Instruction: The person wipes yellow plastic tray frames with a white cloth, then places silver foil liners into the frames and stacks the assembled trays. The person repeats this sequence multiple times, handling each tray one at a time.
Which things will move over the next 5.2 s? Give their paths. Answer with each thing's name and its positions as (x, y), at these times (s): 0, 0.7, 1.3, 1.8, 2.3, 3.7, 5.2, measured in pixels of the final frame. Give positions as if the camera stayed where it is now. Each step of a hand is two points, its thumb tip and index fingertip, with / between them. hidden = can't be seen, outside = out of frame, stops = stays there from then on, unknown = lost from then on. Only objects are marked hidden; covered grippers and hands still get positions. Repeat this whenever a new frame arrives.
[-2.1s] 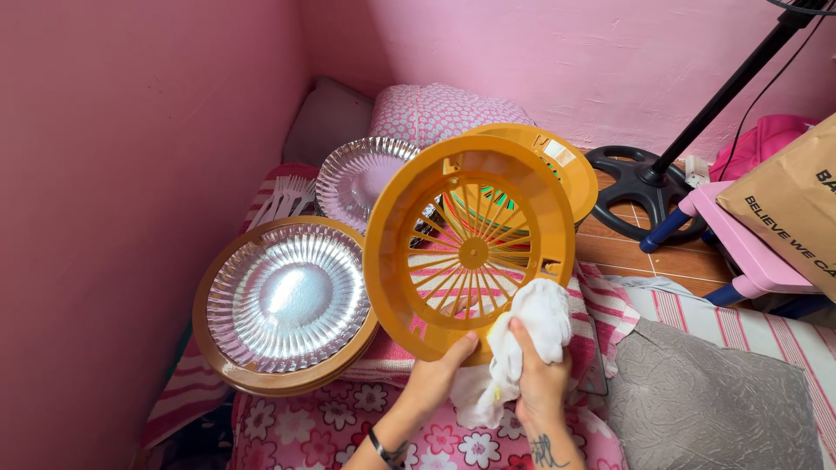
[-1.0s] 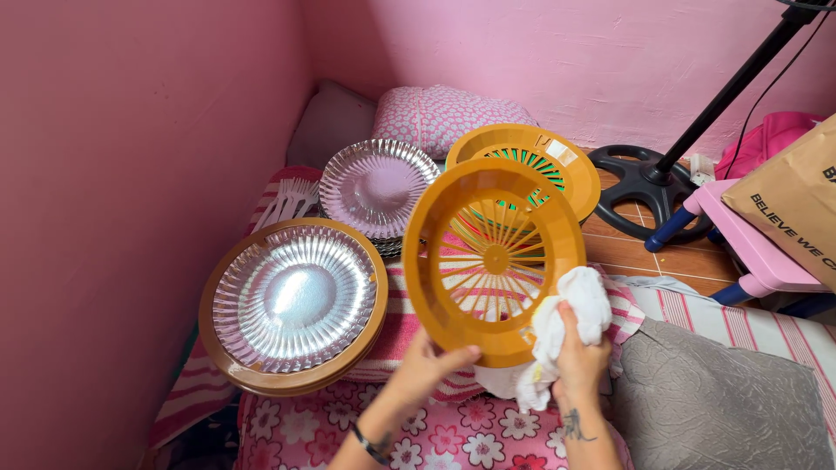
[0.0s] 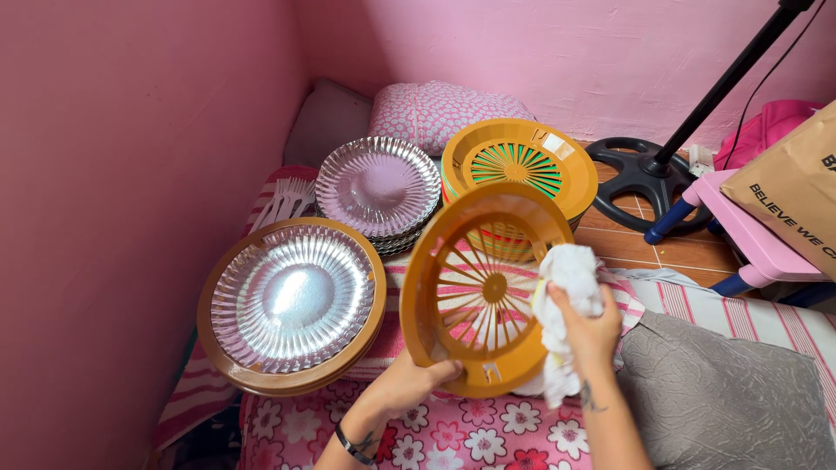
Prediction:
yellow plastic tray frame: (492, 287) (487, 270) (482, 257) (508, 273) (514, 281) (498, 279) (485, 282)
white cloth: (564, 300) (552, 307) (536, 319) (624, 307) (551, 297) (532, 321) (598, 321)
left hand: (456, 367)/(462, 342) (462, 350)/(462, 315) (461, 337)/(463, 310) (450, 328)/(459, 321) (486, 360)/(482, 306) (459, 353)/(463, 328) (394, 280)/(413, 255)
right hand: (551, 288)/(574, 284) (536, 302)/(566, 290) (515, 318)/(551, 298) (607, 288)/(624, 271) (526, 328)/(524, 298) (515, 361)/(490, 331) (610, 312)/(627, 287)

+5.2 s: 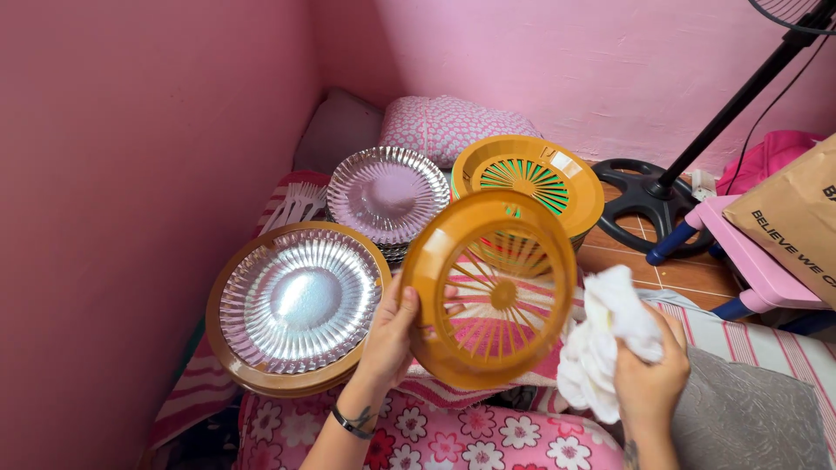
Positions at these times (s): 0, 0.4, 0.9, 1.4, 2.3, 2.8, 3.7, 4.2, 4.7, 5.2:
yellow plastic tray frame: (496, 292) (531, 319) (518, 309) (494, 267) (517, 284) (513, 285) (509, 326) (512, 331) (512, 337) (460, 215)
white cloth: (605, 337) (532, 316) (517, 319) (509, 352) (511, 344) (506, 341) (557, 277) (540, 284) (547, 280) (553, 323)
left hand: (407, 286)/(426, 262) (460, 311)/(485, 294) (440, 289)/(481, 290) (392, 277)/(439, 264) (424, 292)/(461, 283) (414, 289)/(456, 283) (425, 312)/(454, 305) (446, 317)/(470, 311) (451, 322)/(474, 315) (376, 273)/(398, 255)
right hand: (617, 329)/(635, 305) (483, 334)/(482, 298) (463, 347)/(464, 315) (465, 381)/(454, 346) (455, 363)/(452, 325) (457, 369)/(456, 326) (549, 282)/(559, 256) (498, 301)/(501, 267) (515, 294)/(526, 266) (535, 319)/(561, 297)

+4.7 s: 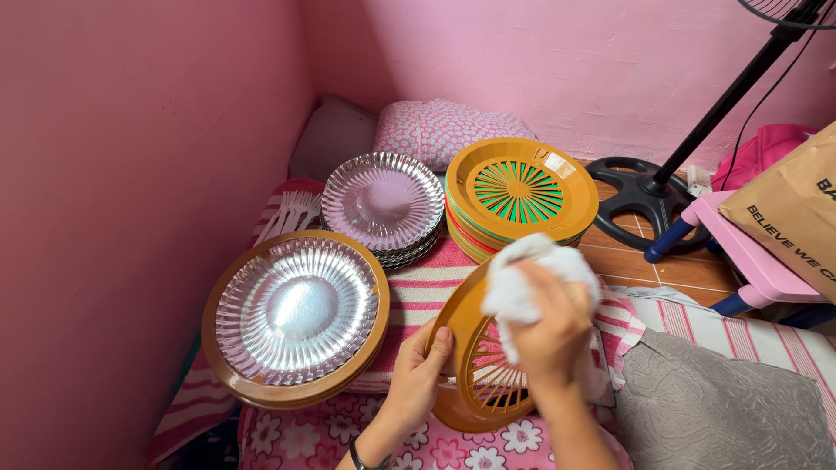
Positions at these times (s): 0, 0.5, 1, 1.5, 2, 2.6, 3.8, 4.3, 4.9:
yellow plastic tray frame: (507, 341) (450, 222) (522, 291) (566, 301) (554, 304) (535, 284) (519, 314) (523, 316) (513, 292)
white cloth: (538, 283) (551, 325) (545, 288) stops
silver foil liner: (383, 200) (383, 200) (383, 200) (380, 201) (389, 198) (555, 283) (530, 331) (522, 330) (495, 322)
left hand: (445, 328)/(469, 320) (367, 282)/(389, 263) (463, 345)/(487, 334) (403, 249)/(399, 247) (402, 224)/(408, 225) (509, 356)/(517, 341) (437, 250)/(446, 263) (460, 277)/(451, 268) (443, 281)/(436, 273)
right hand: (508, 298)/(518, 270) (533, 321)/(558, 298) (608, 317)/(599, 294) (644, 341)/(638, 316) (634, 343)/(627, 321) (660, 335)/(623, 303) (598, 341)/(611, 328) (592, 343)/(599, 335) (558, 338)/(568, 328)

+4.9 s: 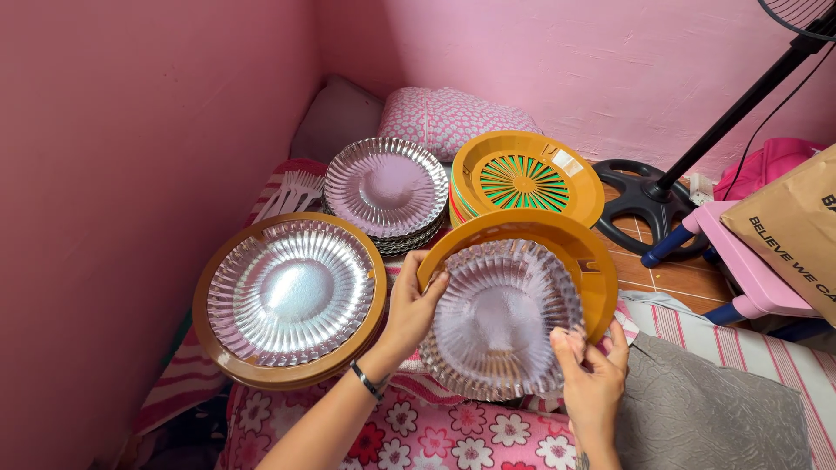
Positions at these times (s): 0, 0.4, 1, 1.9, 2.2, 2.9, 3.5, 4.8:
yellow plastic tray frame: (517, 290) (540, 313) (513, 351) (539, 328) (517, 384) (502, 374) (513, 387) (507, 373)
silver foil liner: (502, 319) (539, 357) (518, 373) (543, 329) (521, 387) (498, 381) (512, 393) (505, 379)
left hand: (448, 274)/(441, 266) (464, 348)/(454, 303) (504, 309)/(483, 283) (472, 300)/(461, 271) (495, 301)/(493, 302) (504, 296)/(497, 304) (501, 304)/(489, 312) (501, 325)/(505, 304)
right hand: (558, 339)/(569, 330) (613, 315)/(667, 301) (554, 316)/(579, 303) (614, 310)/(627, 303) (543, 336)/(555, 301) (506, 343)/(512, 323) (503, 341)/(508, 332) (518, 321)/(527, 303)

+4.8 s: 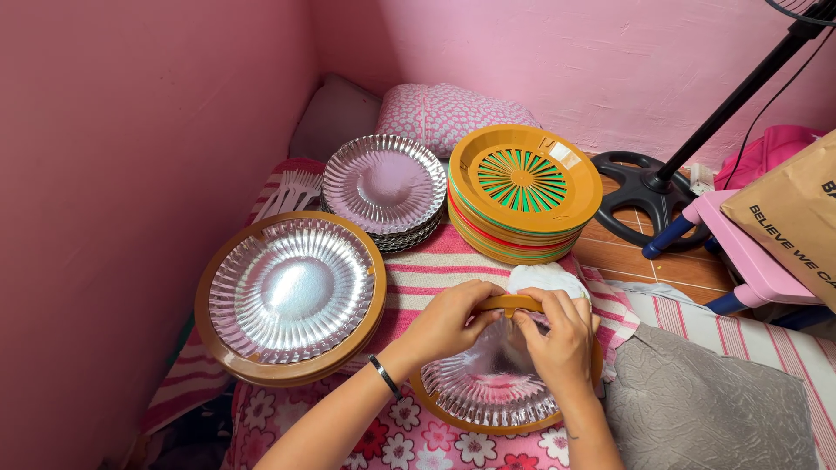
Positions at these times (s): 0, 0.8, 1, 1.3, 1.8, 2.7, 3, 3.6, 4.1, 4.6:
yellow plastic tray frame: (504, 366) (502, 376) (495, 382) (492, 386) (489, 362) (503, 329) (407, 280) (290, 287) (299, 290) (297, 289)
silver foil liner: (499, 371) (497, 381) (492, 388) (492, 390) (490, 361) (502, 329) (409, 279) (292, 284) (302, 286) (299, 288)
left hand: (497, 318)/(501, 297) (498, 311)/(505, 288) (490, 310)/(497, 290) (483, 312)/(491, 282) (454, 285)/(435, 287) (436, 298)/(430, 287) (331, 271)/(315, 246) (216, 303)/(192, 293) (231, 309)/(211, 285) (376, 287)/(366, 256)
right hand: (515, 314)/(524, 295) (517, 312)/(520, 287) (510, 313)/(514, 288) (507, 310)/(516, 290) (543, 298)/(555, 293) (573, 292)/(582, 295) (500, 294)/(507, 265) (372, 274)/(378, 255) (367, 289)/(376, 262) (492, 234)/(497, 215)

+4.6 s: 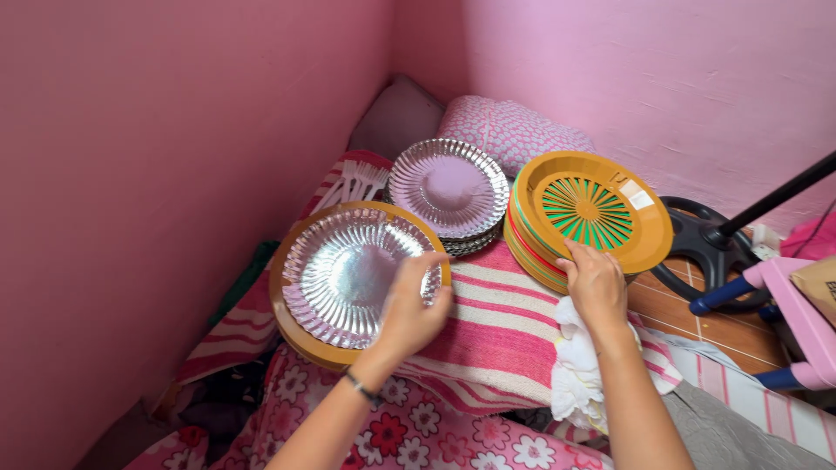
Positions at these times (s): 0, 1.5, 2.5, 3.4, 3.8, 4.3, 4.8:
white cloth: (577, 368) (624, 351) (546, 315) (556, 344) (569, 322) (538, 359) (510, 359)
yellow plastic tray frame: (589, 210) (503, 247) (501, 247) (500, 253) (501, 249) (514, 259) (470, 219)
left hand: (444, 291)/(438, 259) (485, 312)/(486, 289) (471, 311)/(489, 299) (462, 312)/(488, 313) (494, 325)/(488, 279) (455, 304)/(487, 299) (447, 282)/(464, 257)
right hand: (560, 260)/(569, 242) (641, 356)/(659, 347) (522, 319)/(539, 302) (533, 360)/(522, 329) (558, 351)/(561, 319) (541, 363)/(531, 330) (508, 382)/(506, 358)

